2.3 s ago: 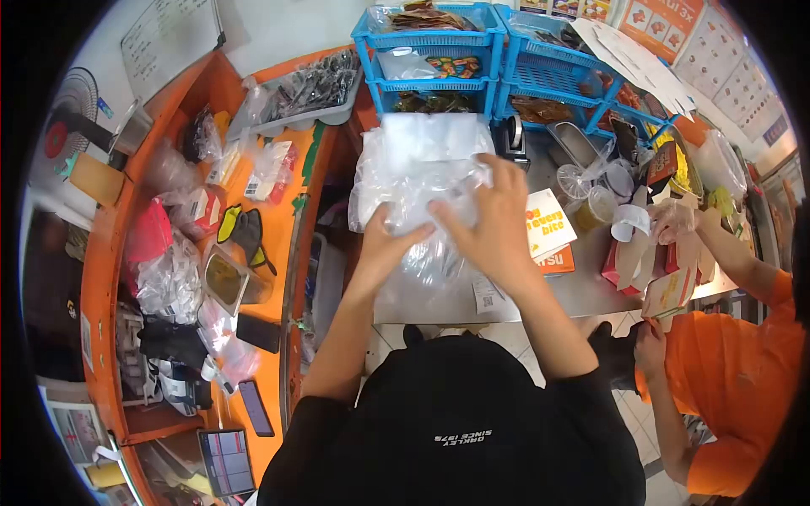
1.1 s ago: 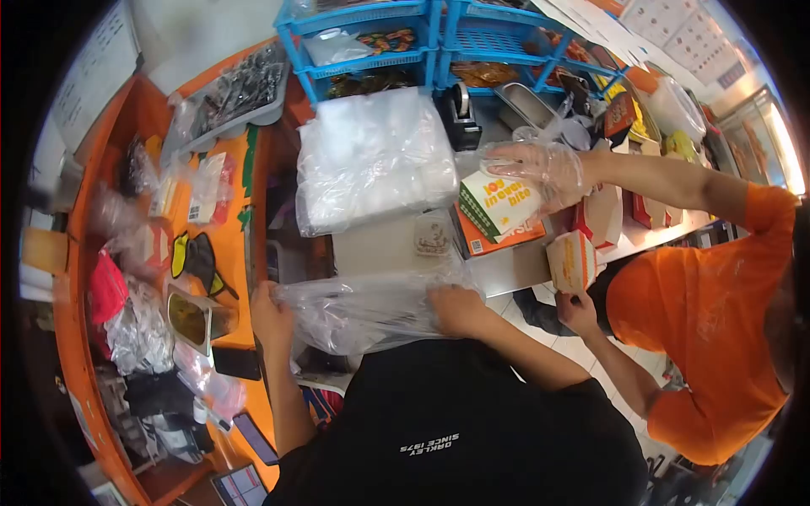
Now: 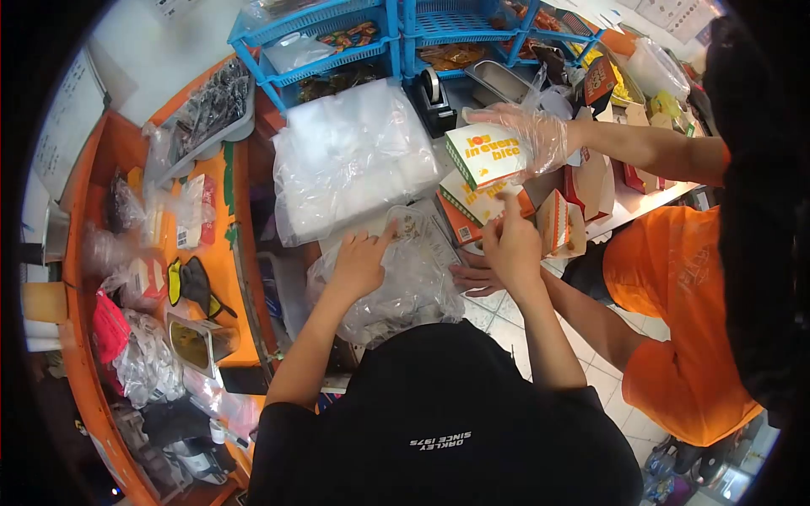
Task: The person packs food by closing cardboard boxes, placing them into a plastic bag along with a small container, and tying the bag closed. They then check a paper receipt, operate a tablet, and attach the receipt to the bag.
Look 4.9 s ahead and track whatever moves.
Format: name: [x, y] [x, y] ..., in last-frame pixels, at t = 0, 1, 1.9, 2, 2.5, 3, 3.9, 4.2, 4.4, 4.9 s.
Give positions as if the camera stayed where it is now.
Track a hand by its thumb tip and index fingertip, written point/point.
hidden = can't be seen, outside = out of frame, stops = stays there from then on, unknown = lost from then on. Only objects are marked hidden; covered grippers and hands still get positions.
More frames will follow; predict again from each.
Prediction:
clear plastic carrier bag: [399, 285] [374, 296] [370, 291] [370, 290] [384, 299] [383, 299] [384, 297] [370, 294] [387, 300] [388, 300]
left hand: [374, 262]/[394, 219] [356, 281]/[347, 249] [362, 299]/[358, 279] [368, 307]/[361, 281] [348, 331]/[338, 289] [367, 325]/[359, 275] [355, 334]/[351, 311] [356, 334]/[353, 308] [356, 332]/[353, 303] [356, 330]/[357, 274]
right hand: [489, 224]/[497, 187] [426, 258]/[425, 222] [391, 302]/[393, 289] [384, 305]/[386, 292] [435, 326]/[447, 293] [406, 324]/[409, 270] [408, 325]/[411, 278] [420, 309]/[439, 261] [463, 248]/[503, 205] [395, 335]/[393, 320]

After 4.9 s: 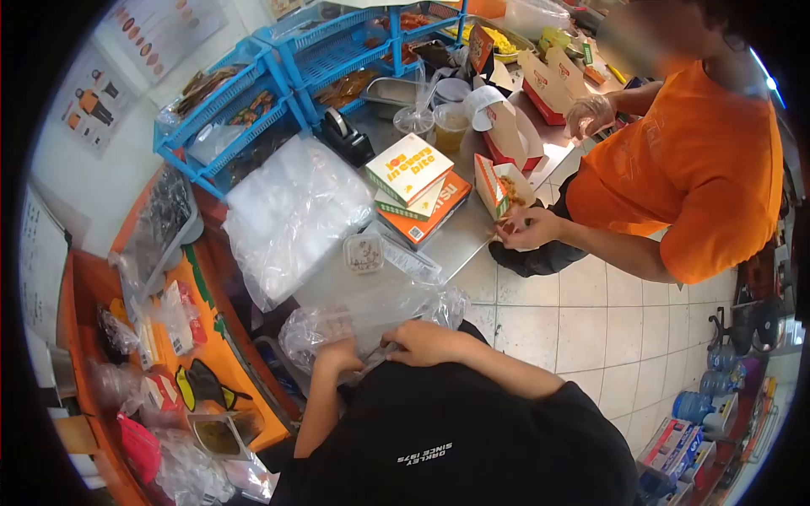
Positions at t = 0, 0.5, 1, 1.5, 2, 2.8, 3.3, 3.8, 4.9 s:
clear plastic carrier bag: [373, 323] [369, 313] [373, 307] [372, 311] [355, 307] [366, 294] stops
white 'joy in every bite' box: [409, 167] [409, 167] [409, 167] [409, 167] [409, 167] [397, 156] [404, 177] [396, 161] [387, 273]
white 'joy in every bite' box: [415, 202] [415, 202] [415, 202] [415, 202] [415, 202] [415, 187] [423, 204] hidden [366, 241]
flat orange food box: [428, 211] [428, 211] [428, 211] [428, 211] [428, 211] [425, 205] [438, 205] hidden [420, 243]
left hand: [361, 365]/[341, 314] [371, 362]/[351, 329] [375, 356]/[352, 310] [379, 345]/[356, 321] [392, 324]/[351, 305] [375, 171]/[353, 192] [396, 182]/[371, 205] [370, 171]/[368, 173] [378, 295]/[371, 292]
right hand: [391, 349]/[384, 337] [420, 219]/[423, 184] [417, 224]/[424, 181] [446, 250]/[455, 245] [416, 278]/[412, 269] [434, 136]/[441, 127] [417, 143]/[419, 158] [419, 119]/[419, 125] [404, 231]/[410, 213]

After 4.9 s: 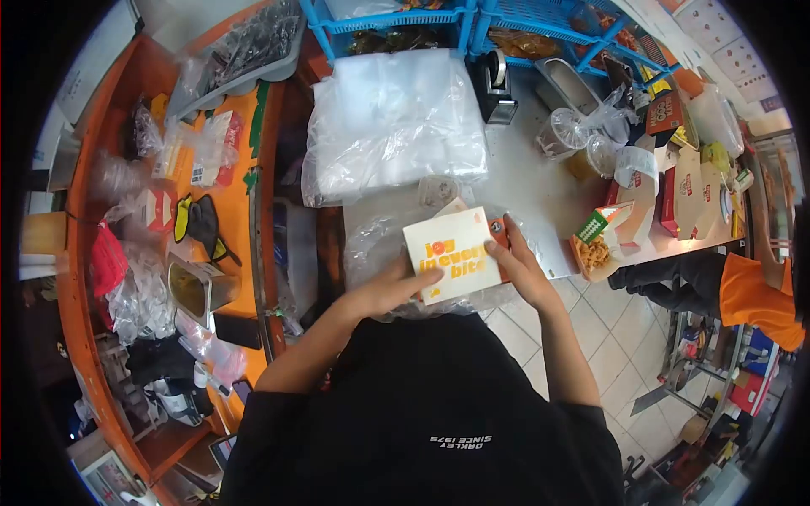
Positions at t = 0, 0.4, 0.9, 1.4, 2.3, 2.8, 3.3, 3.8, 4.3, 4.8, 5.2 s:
clear plastic carrier bag: [411, 259] [429, 253] [442, 254] [418, 265] [425, 251] [415, 254] [409, 253] [416, 258] [433, 264] [498, 289] [477, 306]
white 'joy in every bite' box: [452, 254] [465, 262] [480, 263] [480, 263] [480, 263] [480, 263] [480, 263] [480, 263] [485, 271] [514, 293] [511, 308]
white 'joy in every bite' box: [453, 209] [463, 215] [449, 240] [449, 240] [449, 240] [449, 240] [449, 240] hidden hidden hidden hidden
flat orange food box: [496, 244] [507, 262] [432, 269] [432, 269] [432, 269] [432, 269] [432, 269] [432, 269] [441, 279] [475, 291] [465, 302]
clear lidded cup in plastic wrap: [561, 134] [561, 134] [564, 132] [414, 204] [385, 283] [385, 283] [385, 283] [385, 283] [393, 294] [473, 341] [461, 380]
small clear lidded container: [438, 192] [438, 192] [438, 192] [438, 193] [439, 195] [383, 208] hidden hidden hidden hidden hidden
left hand: [431, 273]/[422, 256] [453, 246]/[439, 220] [407, 253]/[397, 239] [362, 272]/[363, 224] [375, 221]/[372, 218] [353, 193]/[361, 200] [324, 231]/[315, 218] [353, 295]/[342, 278] [305, 304]/[288, 296] [425, 287]/[391, 234] [268, 260]/[269, 245]
right hand: [497, 236]/[510, 215] [521, 220]/[526, 226] [555, 125]/[598, 113] [421, 242]/[419, 162] [442, 207]/[422, 169] [389, 244]/[365, 199] [517, 206]/[514, 188] [521, 269]/[531, 278] [574, 257]/[586, 252] [636, 273]/[655, 242] [655, 250]/[661, 199]

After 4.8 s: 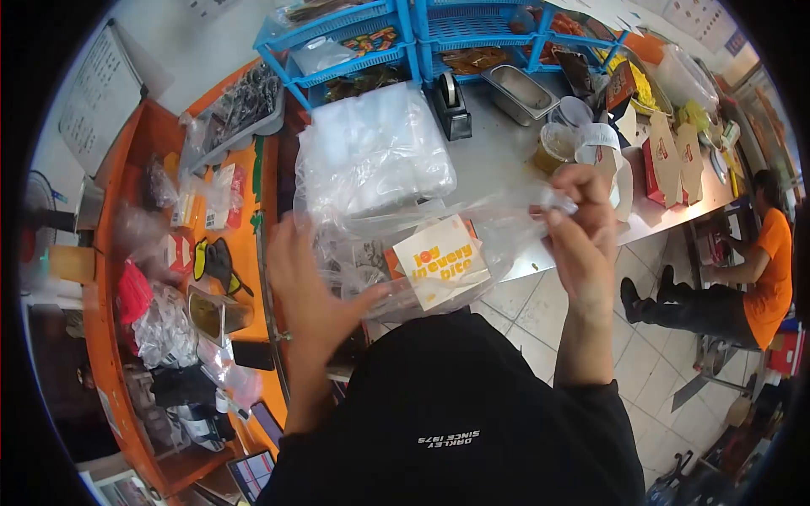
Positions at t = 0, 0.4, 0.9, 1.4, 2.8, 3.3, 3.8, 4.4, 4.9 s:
clear plastic carrier bag: [424, 259] [394, 262] [387, 256] [378, 265] [400, 225] [355, 208] [337, 227] [305, 228] [305, 228]
white 'joy in every bite' box: [442, 262] [432, 267] [436, 281] [398, 272] [379, 234] [381, 224] stops
white 'joy in every bite' box: hidden hidden [405, 249] hidden [444, 219] hidden hidden hidden hidden
flat orange food box: [402, 263] [388, 268] [389, 277] [446, 249] [438, 233] [426, 245] [426, 245] hidden hidden
clear lidded cup in plastic wrap: [363, 278] [338, 296] [355, 309] hidden hidden hidden hidden hidden hidden
white paper receipt: hidden hidden hidden hidden [528, 176] [552, 135] [538, 136] [450, 171] [454, 208]
left hand: [372, 271]/[333, 227] [259, 268]/[260, 257] [249, 246]/[241, 212] [312, 202]/[307, 183] [414, 141]/[422, 131] [218, 208]/[191, 169] [180, 234]/[163, 219] [405, 263]/[351, 169] [438, 262]/[411, 175]
right hand: [547, 213]/[558, 177] [515, 169]/[512, 125] [500, 123]/[487, 68] [471, 133]/[472, 138] [519, 197]/[524, 190] [525, 143]/[544, 142] [520, 139]/[534, 136] [461, 156]/[453, 130] [477, 160]/[456, 142]

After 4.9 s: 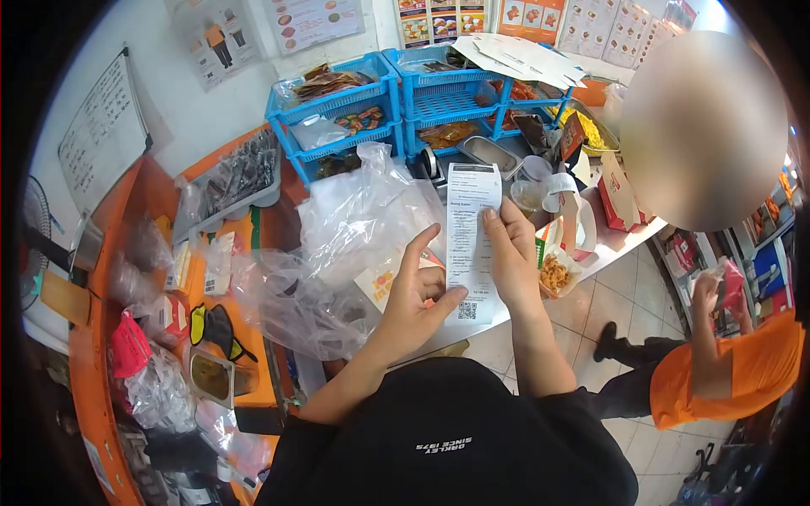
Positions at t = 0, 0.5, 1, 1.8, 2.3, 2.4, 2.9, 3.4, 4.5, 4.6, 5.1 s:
clear plastic carrier bag: [342, 278] [342, 278] [342, 278] [342, 278] [342, 278] [342, 278] [342, 278] [342, 278] [342, 278] [342, 278] [398, 294]
white paper receipt: [472, 244] [470, 246] [465, 251] [468, 250] [469, 247] [470, 246] [471, 249] [470, 237] hidden hidden [443, 209]
left hand: [464, 287]/[435, 225] [464, 288]/[435, 225] [458, 280]/[431, 221] [463, 288]/[435, 228] [465, 287]/[437, 227] [465, 286]/[437, 227] [468, 285]/[440, 225] [474, 299]/[447, 236] [374, 336]/[368, 299] [362, 290]/[346, 264] [385, 310]/[359, 283]
right hand: [486, 207]/[469, 197] [483, 204]/[466, 196] [474, 198]/[460, 192] [476, 207]/[463, 193] [478, 209]/[463, 195] [478, 209]/[465, 194] [480, 207]/[466, 198] [482, 206]/[469, 197] [453, 190]/[456, 175] [396, 214]/[390, 197] [434, 269]/[448, 262]

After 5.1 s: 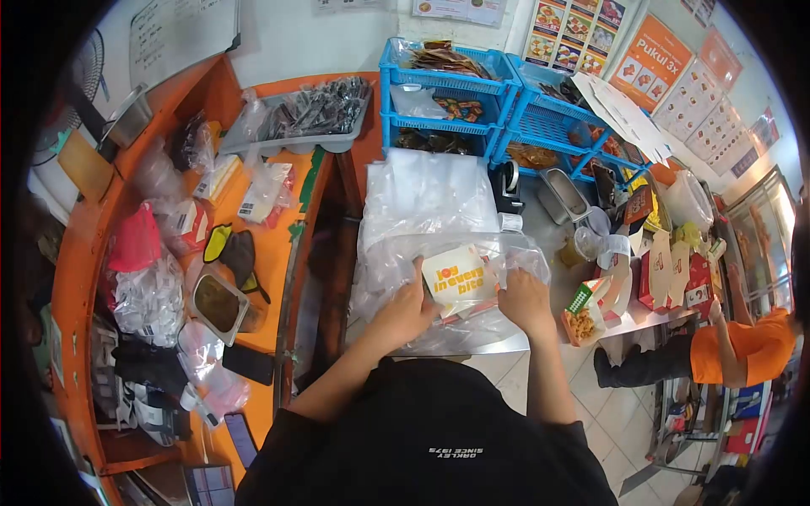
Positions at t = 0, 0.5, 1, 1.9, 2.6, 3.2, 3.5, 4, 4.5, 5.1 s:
white 'joy in every bite' box: [458, 278] [451, 277] [417, 250] [446, 271] [427, 243] [481, 232] [475, 233] [444, 249] [434, 257] [408, 273]
white 'joy in every bite' box: hidden hidden hidden [491, 264] [471, 278] stops
left hand: [441, 303]/[423, 267] [450, 293]/[426, 243] [418, 259]/[394, 227] [447, 285]/[423, 240] [411, 237]/[415, 227] [481, 259]/[445, 197] [481, 257]/[443, 201] [475, 274]/[428, 241] [474, 284]/[424, 262] [473, 302]/[401, 259]
right hand: [497, 281]/[510, 279] [497, 275]/[492, 284] [431, 293]/[463, 255] [477, 282]/[497, 261] [504, 314]/[495, 274] [511, 252]/[527, 201] [504, 252]/[528, 202] [478, 267]/[495, 220] [476, 273]/[489, 224] [489, 312]/[522, 260]

